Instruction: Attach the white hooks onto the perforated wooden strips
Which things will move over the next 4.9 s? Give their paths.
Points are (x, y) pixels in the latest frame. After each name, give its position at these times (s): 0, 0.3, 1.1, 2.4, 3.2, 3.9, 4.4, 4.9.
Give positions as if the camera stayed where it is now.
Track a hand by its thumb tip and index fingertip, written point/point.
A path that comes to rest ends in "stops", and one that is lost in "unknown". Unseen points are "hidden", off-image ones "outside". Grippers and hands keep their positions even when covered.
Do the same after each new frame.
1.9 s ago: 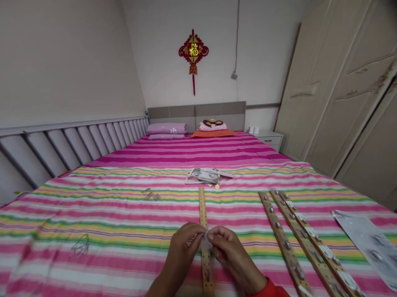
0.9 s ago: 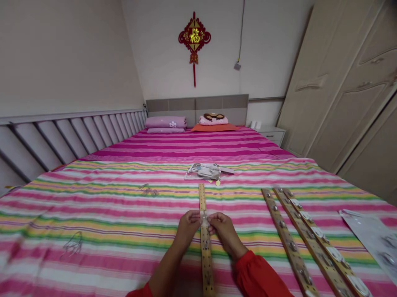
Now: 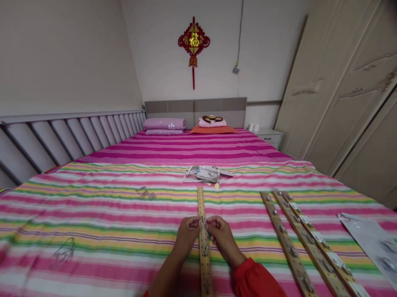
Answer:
left hand: (202, 227)/(202, 220) (200, 221)/(199, 211) (203, 219)/(199, 218) (207, 224)/(204, 225) (199, 222)/(195, 220) (201, 229)/(203, 219) (206, 229)/(207, 222) (159, 198)/(159, 199)
right hand: (205, 224)/(209, 223) (205, 225)/(209, 223) (205, 227)/(207, 222) (206, 217)/(208, 222) (209, 224)/(212, 229) (206, 224)/(209, 225) (205, 234)/(202, 221) (209, 223)/(207, 218)

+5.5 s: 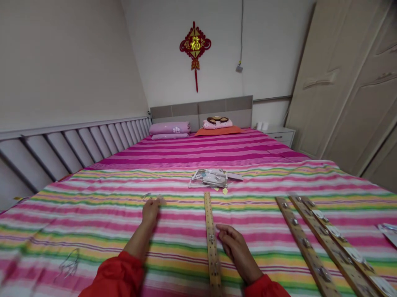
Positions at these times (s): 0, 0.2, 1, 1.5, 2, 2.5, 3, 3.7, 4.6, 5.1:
clear adhesive hook: (160, 201) (180, 202) (218, 224) (218, 225) (210, 213) (209, 216) stops
clear adhesive hook: (148, 202) (148, 202) (148, 202) (148, 202) (148, 202) (148, 202) (148, 202) (148, 202) (178, 201) (198, 200)
left hand: (159, 199)/(160, 205) (177, 204)/(179, 203) (219, 217)/(216, 224) (215, 224)/(215, 223) (207, 214)/(205, 215) (207, 215)/(205, 217) (207, 215)/(204, 216) (212, 221)/(214, 215) unknown
right hand: (219, 231)/(217, 228) (220, 230)/(218, 227) (226, 224)/(224, 224) (224, 220)/(223, 222) (214, 211)/(214, 211) (212, 213)/(215, 214) (212, 213)/(215, 215) (213, 223)/(211, 213) (215, 215)/(213, 212) (217, 212)/(214, 210)

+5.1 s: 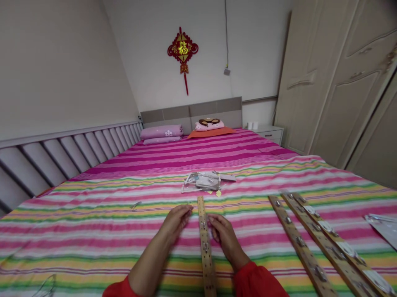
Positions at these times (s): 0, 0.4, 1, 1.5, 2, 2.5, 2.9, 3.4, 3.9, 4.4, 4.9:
clear adhesive hook: (190, 207) (208, 215) (213, 217) (215, 215) (209, 213) (210, 213) (210, 209) (205, 210) (202, 207) (207, 206) (209, 208)
left hand: (191, 207)/(190, 207) (207, 216)/(205, 218) (206, 227)/(212, 220) (211, 223)/(216, 218) (205, 212)/(203, 214) (204, 210)/(204, 212) (210, 211)/(208, 217) (203, 206)/(202, 210) (201, 205)/(198, 207) (208, 204)/(206, 205) (208, 206)/(205, 203)
right hand: (210, 218)/(208, 216) (215, 214)/(212, 209) (218, 214)/(218, 210) (218, 212)/(217, 209) (217, 212)/(214, 206) (214, 217)/(213, 208) (214, 214)/(212, 217) (209, 213)/(210, 219) (208, 207)/(208, 207) (210, 208)/(209, 207) (212, 209)/(212, 207)

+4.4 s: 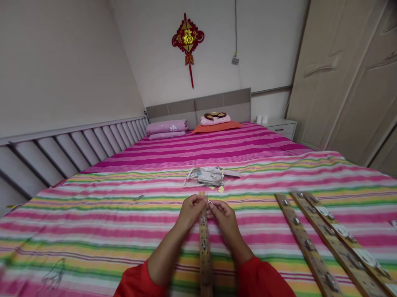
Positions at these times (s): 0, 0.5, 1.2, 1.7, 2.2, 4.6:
clear adhesive hook: (206, 202) (207, 205) (208, 203) (206, 202) (202, 204) (207, 212)
left hand: (208, 200)/(207, 201) (208, 203)/(205, 199) (207, 201)/(205, 199) (207, 200)/(203, 198) (202, 200)/(199, 200) (135, 201)/(136, 200)

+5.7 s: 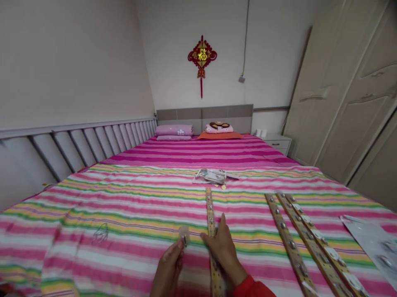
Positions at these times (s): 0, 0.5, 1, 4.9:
perforated wooden strip: (213, 243) (216, 258) (216, 263) (216, 263)
clear adhesive hook: (184, 236) (181, 267) (204, 253) hidden
left hand: (183, 242)/(185, 238) (183, 263)/(185, 262) (205, 250)/(205, 250) outside/(173, 247)
right hand: (206, 231)/(222, 211) (213, 258)/(223, 229) (208, 239)/(209, 244) unknown

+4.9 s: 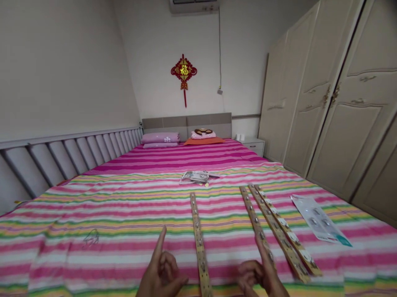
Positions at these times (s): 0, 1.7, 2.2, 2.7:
perforated wooden strip: (200, 244) (194, 244) (193, 242) (186, 230)
left hand: (185, 275)/(162, 232) (197, 281)/(189, 268) (192, 267)/(195, 273) (184, 247)/(186, 260)

